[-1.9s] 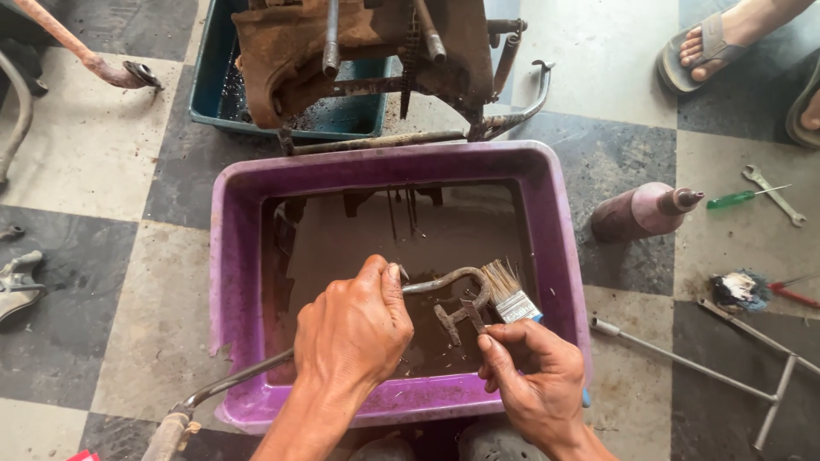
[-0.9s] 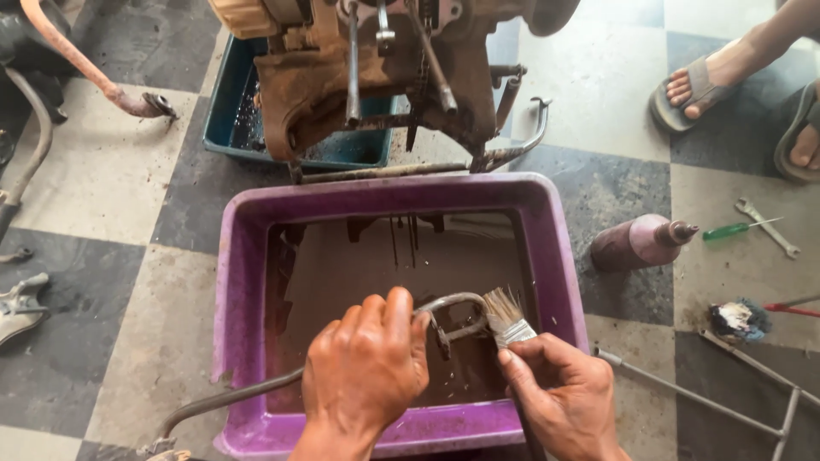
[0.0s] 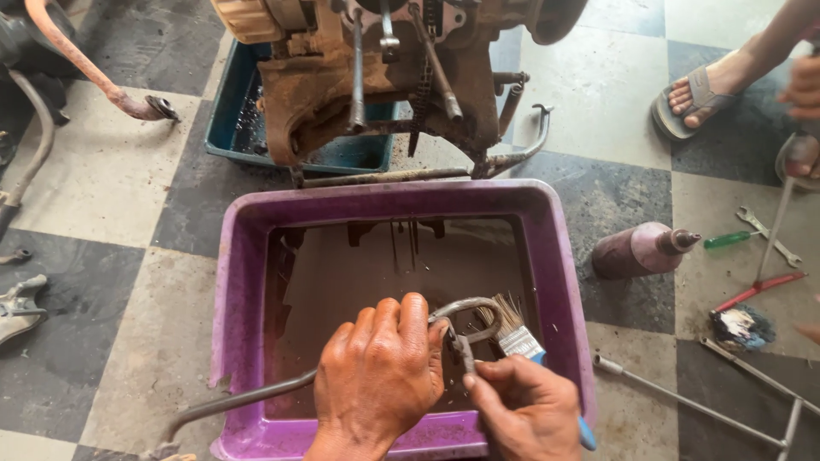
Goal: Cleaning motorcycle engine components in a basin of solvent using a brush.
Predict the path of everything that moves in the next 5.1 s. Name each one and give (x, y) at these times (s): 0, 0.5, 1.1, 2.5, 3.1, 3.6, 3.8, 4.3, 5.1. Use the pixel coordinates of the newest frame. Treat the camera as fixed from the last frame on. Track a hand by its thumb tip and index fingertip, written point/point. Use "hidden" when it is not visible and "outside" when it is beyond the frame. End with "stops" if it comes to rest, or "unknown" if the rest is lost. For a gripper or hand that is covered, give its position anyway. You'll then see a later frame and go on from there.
bent metal pipe with flange and hose: (439, 312) (433, 309) (431, 310) (434, 319) (431, 316) (432, 323) (424, 315) (411, 304) (403, 299)
utility knife with blue end: (474, 382) (513, 401) (509, 397) (471, 426) (531, 363) (502, 356) (512, 363) (501, 334) (495, 331)
left hand: (441, 320)/(408, 326) (424, 309)/(401, 321) (429, 313)/(398, 325) (423, 323)/(407, 311) (414, 304)/(400, 326) (417, 297)/(399, 325) (404, 290)/(387, 325) (395, 276)/(380, 302) (385, 272)/(368, 298)
right hand: (476, 381)/(479, 372) (504, 361)/(510, 348) (498, 369)/(502, 354) (460, 381)/(463, 379) (501, 360)/(493, 346) (476, 356)/(465, 345) (480, 370)/(462, 361) (476, 333)/(469, 323) (474, 328)/(457, 328)

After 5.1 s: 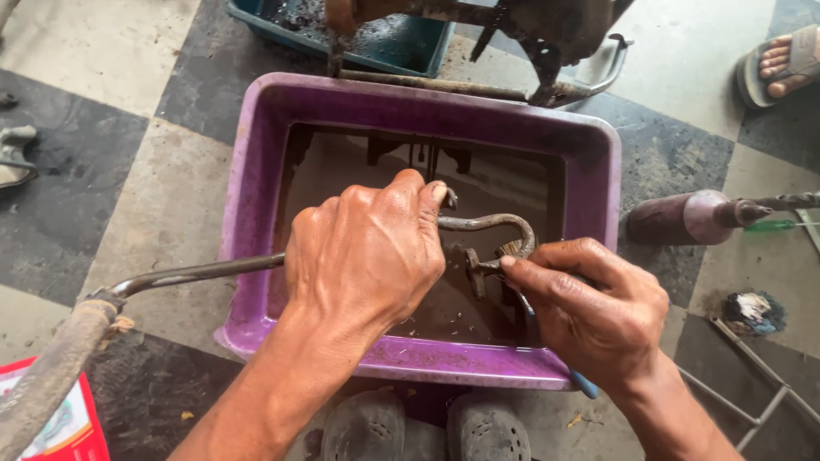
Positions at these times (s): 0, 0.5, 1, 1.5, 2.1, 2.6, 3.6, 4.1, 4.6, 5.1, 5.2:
bent metal pipe with flange and hose: (451, 223) (452, 229) (452, 232) (452, 233) (451, 229) (451, 238) (496, 258) (508, 262) stops
utility knife with blue end: (551, 275) (566, 284) (560, 286) (568, 290) (580, 319) (579, 315) (623, 301) (620, 312) (631, 301) (601, 304) (600, 304)
left hand: (438, 186)/(408, 215) (440, 192)/(409, 223) (439, 195)/(407, 229) (441, 196)/(408, 229) (439, 197)/(406, 228) (438, 203)/(408, 237) (488, 253)/(442, 266) (514, 270)/(463, 272) stops
right hand: (523, 269)/(508, 265) (523, 278)/(514, 274) (517, 278)/(511, 273) (520, 281)/(516, 274) (536, 309)/(525, 308) (526, 307)/(517, 300) (575, 301)/(574, 290) (566, 311)/(548, 305) (571, 289)/(566, 290) (530, 299)/(528, 283) (526, 300)/(525, 284)

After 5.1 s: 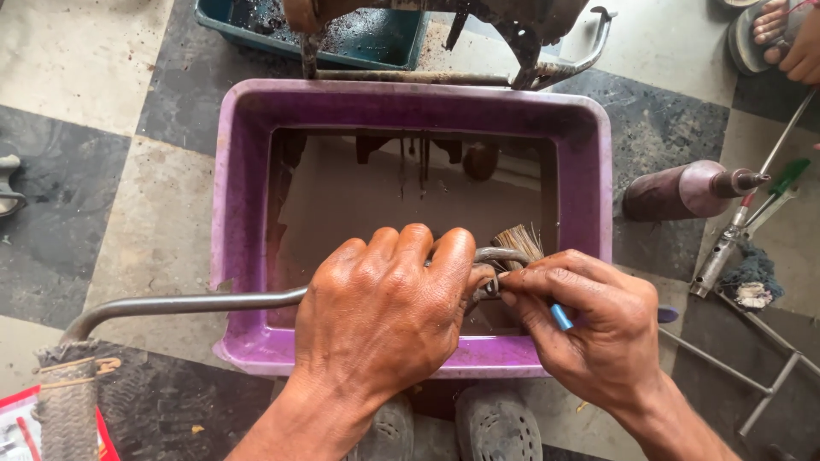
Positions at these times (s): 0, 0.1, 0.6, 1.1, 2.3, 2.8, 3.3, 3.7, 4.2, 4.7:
bent metal pipe with flange and hose: (484, 255) (484, 254) (467, 240) (470, 243) (458, 250) (447, 248) (451, 253) (450, 255) (440, 256) (445, 279)
utility knife with blue end: (583, 295) (581, 295) (561, 318) (575, 294) (598, 342) (627, 345) (581, 338) (567, 317) (565, 317) (575, 331)
left hand: (489, 270)/(436, 274) (492, 271)/(436, 274) (471, 247)/(421, 259) (469, 236)/(415, 253) (416, 219)/(421, 266) (406, 219)/(414, 267) (414, 218)/(422, 267) (412, 225)/(412, 274) (401, 224)/(415, 274) (406, 235)/(429, 294)
right hand: (512, 293)/(508, 278) (508, 295)/(505, 280) (502, 316)/(496, 308) (506, 300)/(500, 292) (534, 334)/(557, 322) (552, 341)/(574, 327) (525, 358)/(547, 344) (526, 317)/(533, 320) (516, 327)/(531, 320) (544, 380)/(558, 356)

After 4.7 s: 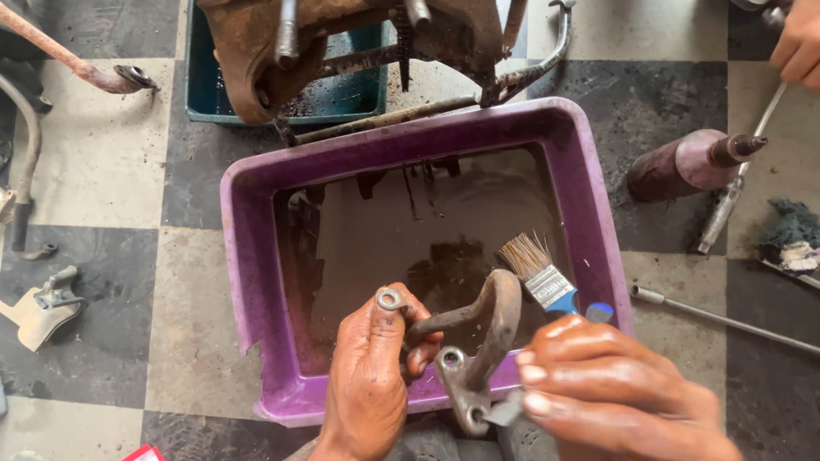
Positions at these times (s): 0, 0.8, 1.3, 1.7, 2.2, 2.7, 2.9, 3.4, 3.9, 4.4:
bent metal pipe with flange and hose: (433, 323) (455, 325) (484, 321) (484, 320) (465, 329) (459, 325) (458, 310) (455, 310) (456, 311) (461, 318)
utility knife with blue end: (551, 365) (615, 304) (591, 269) (590, 291) (565, 327) (574, 337) (566, 321) (529, 356) (560, 325) (542, 335)
left hand: (386, 290)/(423, 339) (443, 319)/(456, 349) (458, 317)/(476, 349) (463, 321)/(476, 351) (443, 308)/(475, 343) (426, 302)/(471, 334) (416, 300)/(461, 322) (403, 303)/(444, 317) (408, 306)/(443, 323) (411, 308)/(440, 324)
right hand: (529, 420)/(535, 395) (566, 291)/(585, 286) (548, 262)/(549, 250) (543, 284)/(536, 276) (523, 309)/(521, 299) (504, 318)/(503, 311) (509, 304)/(515, 295) (482, 335)/(476, 322) (510, 305)/(516, 301) (506, 332)/(513, 323)

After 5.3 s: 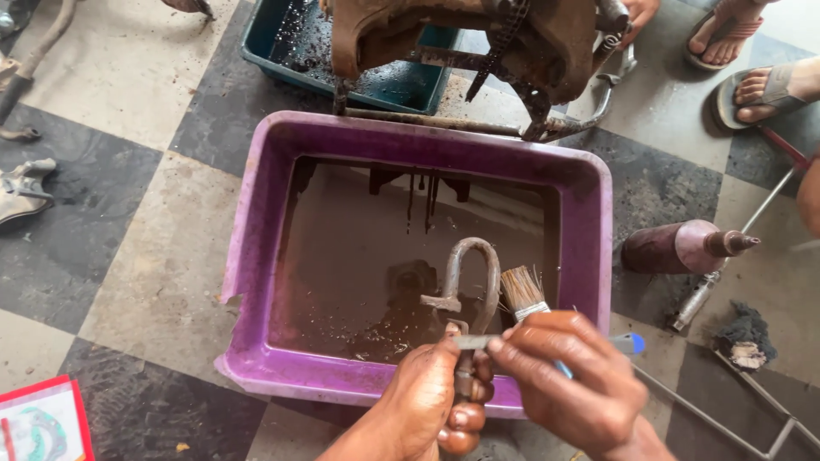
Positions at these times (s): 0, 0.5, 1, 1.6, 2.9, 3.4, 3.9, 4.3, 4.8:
bent metal pipe with flange and hose: (478, 330) (469, 368) (471, 376) (478, 392) (473, 401) (476, 417) (429, 425) (397, 417) (420, 405)
utility knife with blue end: (551, 343) (560, 337) (585, 340) (576, 348) (607, 328) (638, 295) (634, 331) (600, 362) (549, 367)
left hand: (449, 321)/(479, 369) (459, 352)/(486, 402) (456, 355)/(472, 390) (464, 377)/(484, 402) (459, 391)/(464, 454) (454, 404)/(460, 455) (422, 442)/(387, 420) (359, 391)/(317, 403) (383, 412)/(336, 388)
right hand: (505, 338)/(503, 333) (517, 342)/(514, 333) (540, 349)/(528, 337) (535, 349)/(534, 348) (559, 370)/(549, 337) (575, 318)/(566, 312) (588, 326)/(592, 318) (566, 365)/(571, 356) (517, 384)/(500, 381)

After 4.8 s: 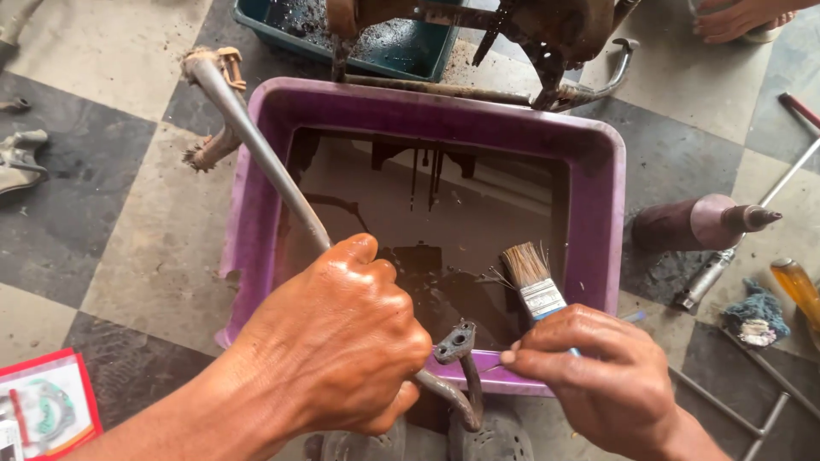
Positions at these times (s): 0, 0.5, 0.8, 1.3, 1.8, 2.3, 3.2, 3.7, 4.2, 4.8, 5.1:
bent metal pipe with flange and hose: (428, 382) (425, 386) (428, 389) (436, 387) (437, 367) (436, 359) (412, 368) (436, 399) (439, 415) (422, 417) (234, 314)
utility knife with blue end: (564, 343) (557, 367) (597, 339) (561, 412) (618, 375) (576, 387) (595, 382) (624, 359) (617, 367) (628, 372) (630, 379)
left hand: (390, 389)/(341, 364) (395, 399)/(352, 362) (393, 396)/(351, 363) (386, 336)/(349, 359) (388, 315)/(352, 357) (413, 312)/(353, 368) (408, 325)/(342, 359) (412, 358)/(366, 385) (421, 386)/(375, 391) (423, 386)/(366, 407) (431, 388)/(382, 402)
right hand: (529, 360)/(512, 357) (508, 397)/(507, 389) (523, 366)/(522, 365) (514, 412)/(512, 405) (534, 355)/(533, 346) (536, 384)/(532, 371) (538, 385)/(547, 368) (567, 348)/(582, 339) (563, 412)/(565, 373) (579, 404)/(586, 383) (562, 407)/(568, 396)

